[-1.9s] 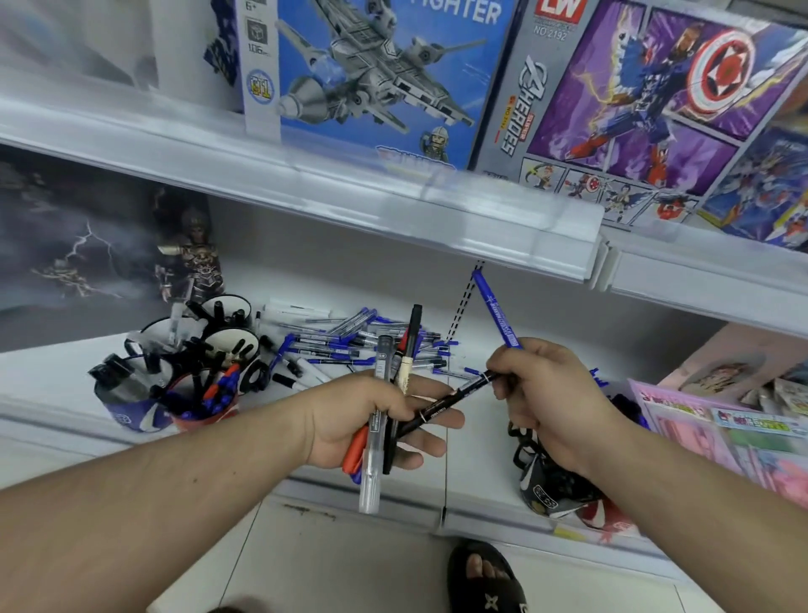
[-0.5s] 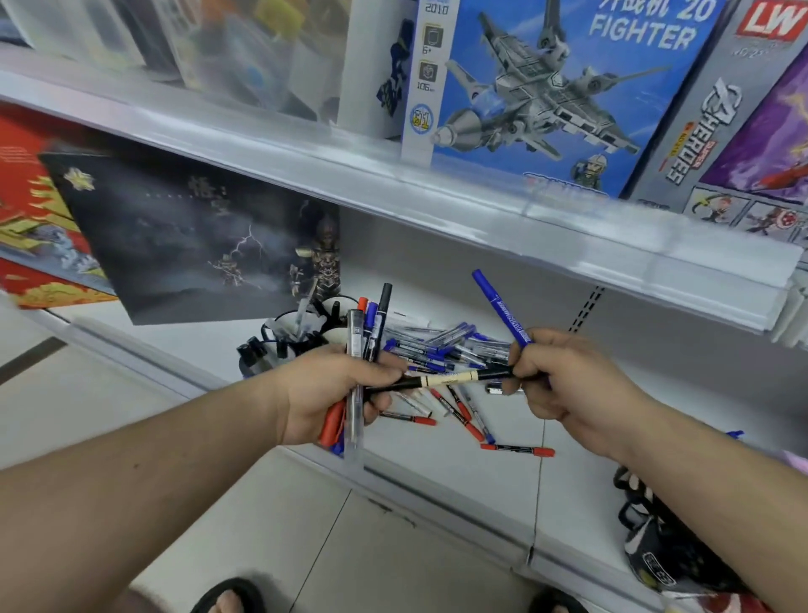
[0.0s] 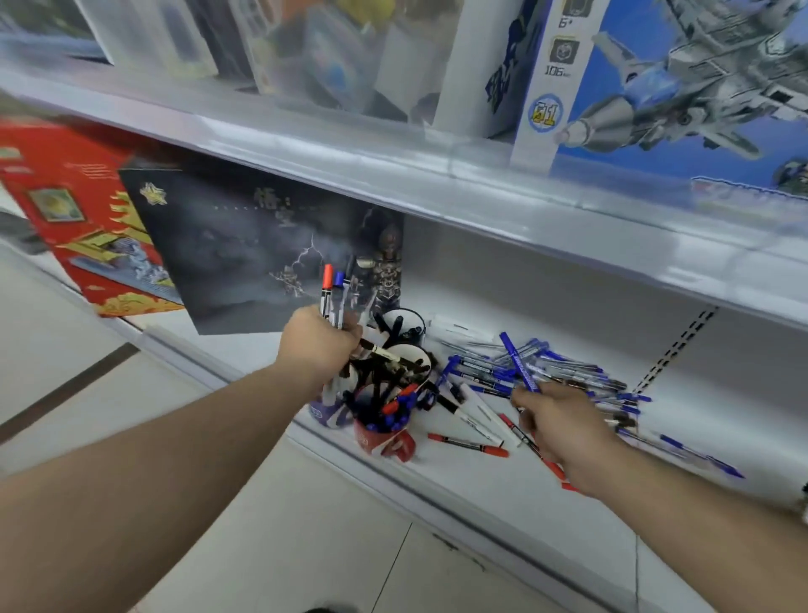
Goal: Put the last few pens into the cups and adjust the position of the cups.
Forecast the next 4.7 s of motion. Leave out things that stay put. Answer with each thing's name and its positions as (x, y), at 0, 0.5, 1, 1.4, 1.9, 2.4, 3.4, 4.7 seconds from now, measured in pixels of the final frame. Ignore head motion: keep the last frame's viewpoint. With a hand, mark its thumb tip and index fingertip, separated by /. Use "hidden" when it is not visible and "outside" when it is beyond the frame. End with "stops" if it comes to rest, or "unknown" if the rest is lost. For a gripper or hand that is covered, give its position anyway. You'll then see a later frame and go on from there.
black and cream brush pen: (385, 355) (417, 365) hidden hidden hidden hidden hidden hidden
solid blue marker: (523, 370) (497, 388) (488, 359) (426, 330) (365, 346) (302, 335) (320, 343) (413, 370)
clear grey pen: (343, 322) (370, 335) (402, 349) (410, 374) (365, 377) (411, 346) hidden hidden
red and blue twin-tip marker pair: (331, 310) (408, 337) (398, 328) (395, 370) (328, 348) (281, 337) (290, 347) (294, 334)
black twin-tip marker: (454, 349) (436, 322) (421, 299) (414, 308) (332, 312) (290, 312) (303, 332) (405, 380)
left hand: (349, 325)/(347, 338) (391, 345)/(391, 345) (439, 338)/(453, 315) (459, 333)/(464, 352) (379, 308)/(373, 333) (314, 309)/(311, 330) (322, 325)/(336, 313) (308, 321)/(321, 317)
right hand: (512, 394)/(514, 405) (495, 400)/(489, 419) (482, 356)/(472, 351) (440, 356)/(435, 347) (392, 418)/(389, 426) (455, 357)/(452, 354) (353, 298)/(354, 306) (440, 361)/(431, 373)

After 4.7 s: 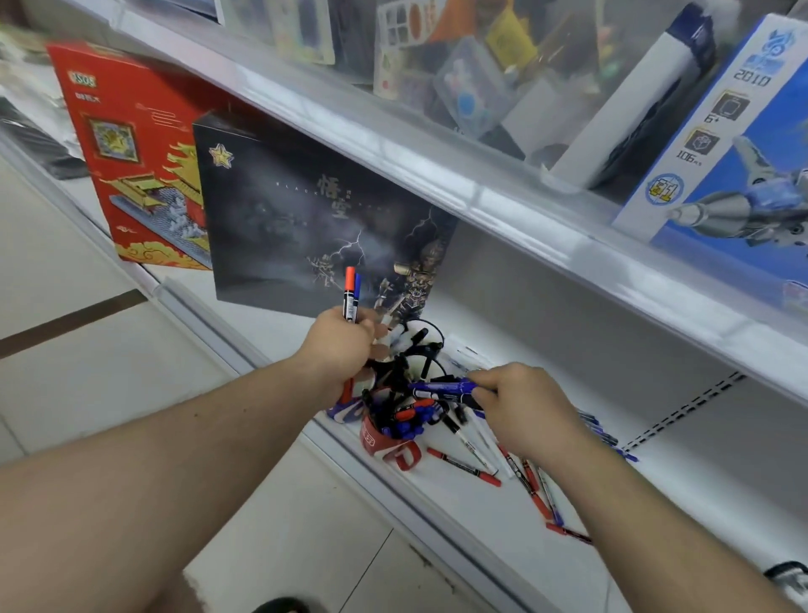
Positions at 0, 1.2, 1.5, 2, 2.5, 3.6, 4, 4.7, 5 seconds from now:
solid blue marker: (452, 388) hidden hidden hidden hidden (398, 386) stops
red and blue twin-tip marker pair: (350, 329) (397, 335) (459, 350) hidden hidden hidden hidden hidden hidden
red twin-tip marker: (581, 536) (581, 536) (581, 536) (581, 536) (581, 536) (515, 493) (486, 467) (484, 484) (500, 489)
blue ballpoint pen: (677, 523) (677, 523) (677, 523) (677, 523) (677, 523) (677, 523) (661, 544) (631, 583) (533, 492)
clear pen with blue end: (640, 505) (640, 505) (640, 505) (640, 505) (640, 505) (640, 505) (631, 512) (614, 524) (553, 472)
left hand: (365, 319)/(379, 318) (415, 310)/(437, 324) (417, 335)/(379, 335) (401, 354)/(397, 356) (459, 375)/(439, 355) (536, 502)/(547, 489) (503, 465)/(521, 465) (515, 486)/(518, 480) (552, 477)/(533, 486)
right hand: (483, 385)/(470, 395) (421, 352)/(408, 370) (489, 343)/(472, 334) (387, 402)/(390, 390) (418, 401)/(422, 368) (530, 491)/(523, 495) (609, 510)/(661, 492) (624, 547)/(621, 534) (533, 484)/(529, 481)

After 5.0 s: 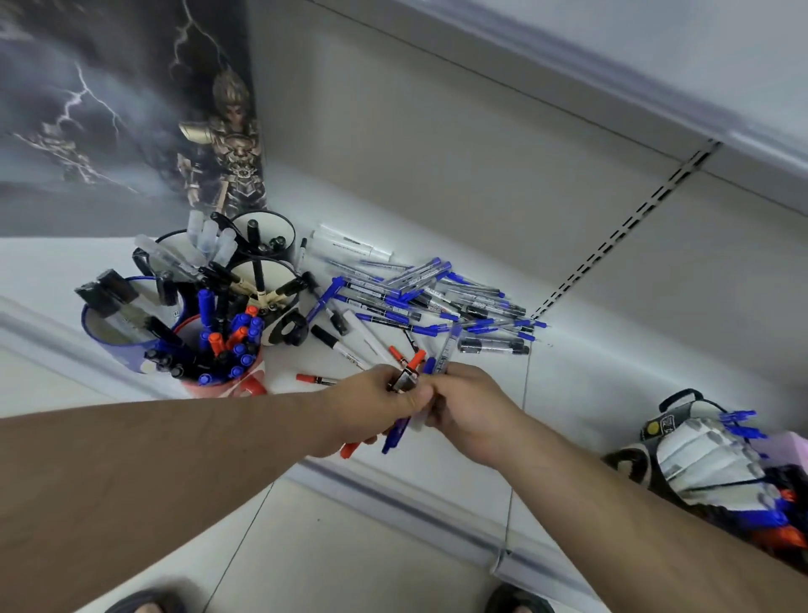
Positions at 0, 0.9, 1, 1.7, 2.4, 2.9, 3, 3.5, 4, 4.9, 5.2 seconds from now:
red twin-tip marker: (385, 402) (335, 396) (330, 410) (356, 411) hidden hidden hidden hidden hidden hidden hidden
blue ballpoint pen: (410, 404) (354, 386) (348, 371) (350, 400) (432, 408) hidden hidden hidden hidden hidden hidden
clear pen with blue end: (436, 373) (354, 402) (347, 401) (329, 425) (423, 484) (384, 605) (365, 576) (291, 487) outside outside outside
clear marker with black cap: (494, 346) (494, 346) (494, 346) (450, 392) (587, 537) outside outside (602, 482) (208, 283) hidden hidden
pair of frosted clear pens: hidden hidden hidden (439, 380) (558, 406) (478, 487) (457, 483) (380, 410) outside outside (9, 308)
left hand: (429, 383)/(413, 395) (383, 385)/(368, 397) (371, 389)/(359, 400) (363, 413)/(386, 404) (530, 373)/(489, 382) (527, 429)/(518, 435) (493, 398)/(503, 418) (442, 369)/(427, 391) outside (11, 258)/outside (111, 285)/(67, 277)
right hand: (415, 392)/(410, 390) (442, 347)/(473, 323) (443, 350)/(497, 319) (437, 391)/(459, 384) (483, 389)/(469, 401) (420, 544)/(433, 418) (413, 530)/(416, 471) (551, 357)/(495, 374) (240, 237)/(248, 203) (137, 249)/(99, 249) (29, 181)/(34, 147)

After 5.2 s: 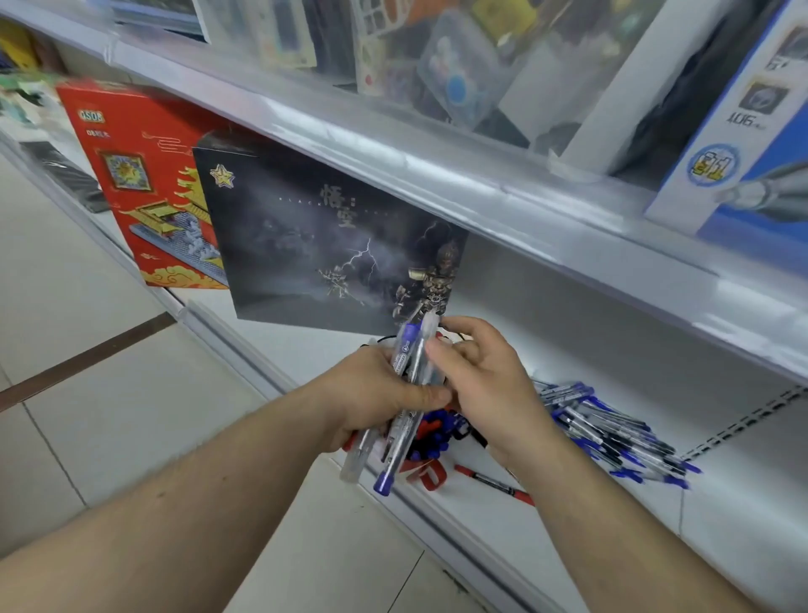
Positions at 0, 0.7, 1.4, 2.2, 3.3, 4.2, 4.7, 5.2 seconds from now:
red twin-tip marker: hidden (442, 388) (336, 339) (369, 327) (321, 336) (379, 336) (469, 355) (549, 455)
blue ballpoint pen: hidden (425, 382) (329, 324) (358, 312) (311, 316) (367, 334) (451, 370) (406, 374)
clear pen with blue end: (379, 402) (405, 408) (321, 368) (351, 361) (439, 318) hidden hidden hidden
pair of frosted clear pens: (408, 402) (473, 434) (443, 330) hidden hidden hidden hidden hidden
left hand: (455, 398)/(445, 393) (467, 428)/(455, 409) (360, 350)/(355, 344) (385, 328)/(396, 316) (315, 295)/(340, 308) (387, 327)/(403, 311) (475, 348)/(494, 340) (427, 363)/(433, 378)
right hand: (425, 339)/(427, 322) (526, 401)/(518, 386) (473, 310)/(466, 302) (399, 338)/(412, 320) (475, 316)/(474, 296) (412, 339)/(400, 336) (473, 423)/(476, 412) (586, 450)/(587, 448)

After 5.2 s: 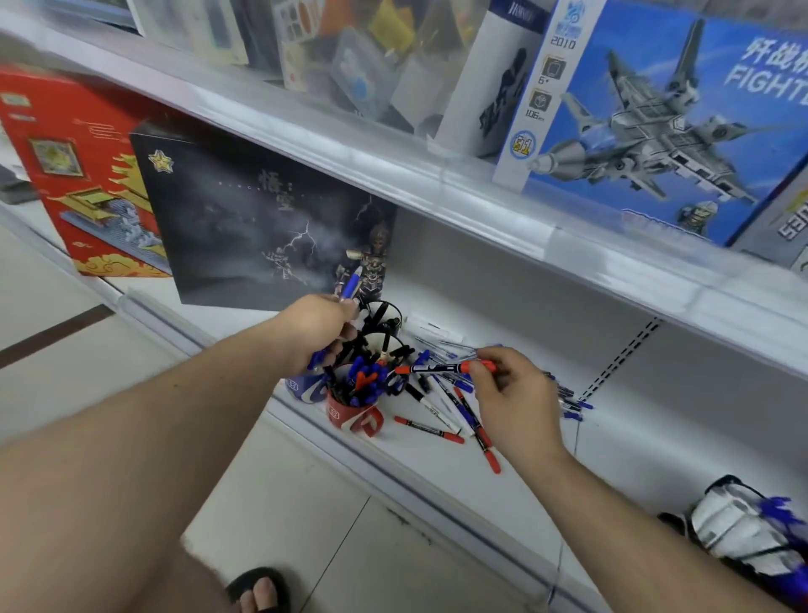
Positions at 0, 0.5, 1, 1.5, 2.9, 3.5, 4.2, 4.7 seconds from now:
red twin-tip marker: (444, 368) (355, 367) hidden hidden hidden hidden hidden hidden
blue ballpoint pen: (335, 319) (283, 328) (329, 339) (558, 377) hidden hidden hidden hidden
white marker with black cap: hidden hidden hidden hidden (423, 404) (423, 404) (423, 404) (443, 425)
blue twin-tip marker: hidden hidden hidden hidden (516, 403) hidden hidden (451, 408)
left hand: (351, 308)/(358, 322) (291, 328)/(301, 334) (327, 344)/(340, 334) (544, 403)/(544, 395) (661, 462)/(659, 449) (579, 417)/(584, 407) (415, 375)/(421, 372) (436, 375)/(444, 373)
right hand: (471, 362)/(469, 358) (364, 356)/(358, 353) (361, 349)/(352, 345) (586, 381)/(590, 391) (773, 495)/(777, 481) (566, 418)/(561, 413) (409, 431)/(467, 394) (458, 433)/(462, 418)

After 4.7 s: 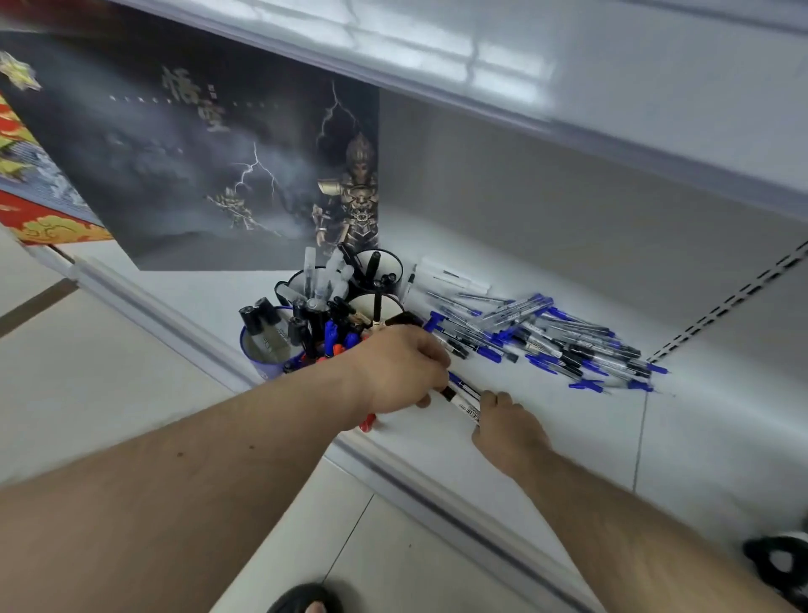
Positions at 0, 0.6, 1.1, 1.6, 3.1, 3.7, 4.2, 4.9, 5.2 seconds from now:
bunch of red markers: hidden (544, 408) (630, 462) (574, 466) (596, 464) outside outside outside outside
white marker with black cap: (465, 404) (601, 328) (774, 397) outside outside outside outside hidden hidden
blue twin-tip marker: (471, 392) hidden hidden outside (667, 541) outside outside outside outside
plain white pen: hidden hidden (802, 421) (789, 471) (633, 463) outside outside outside outside
left hand: (439, 370)/(452, 363) (545, 445)/(514, 418) (688, 509)/(653, 540) (591, 510)/(632, 515) (638, 514)/(644, 512) outside outside outside outside
right hand: (484, 417)/(489, 396) (552, 363)/(567, 364) (659, 398)/(650, 411) (712, 436)/(685, 428) (739, 488)/(712, 523) outside outside outside outside

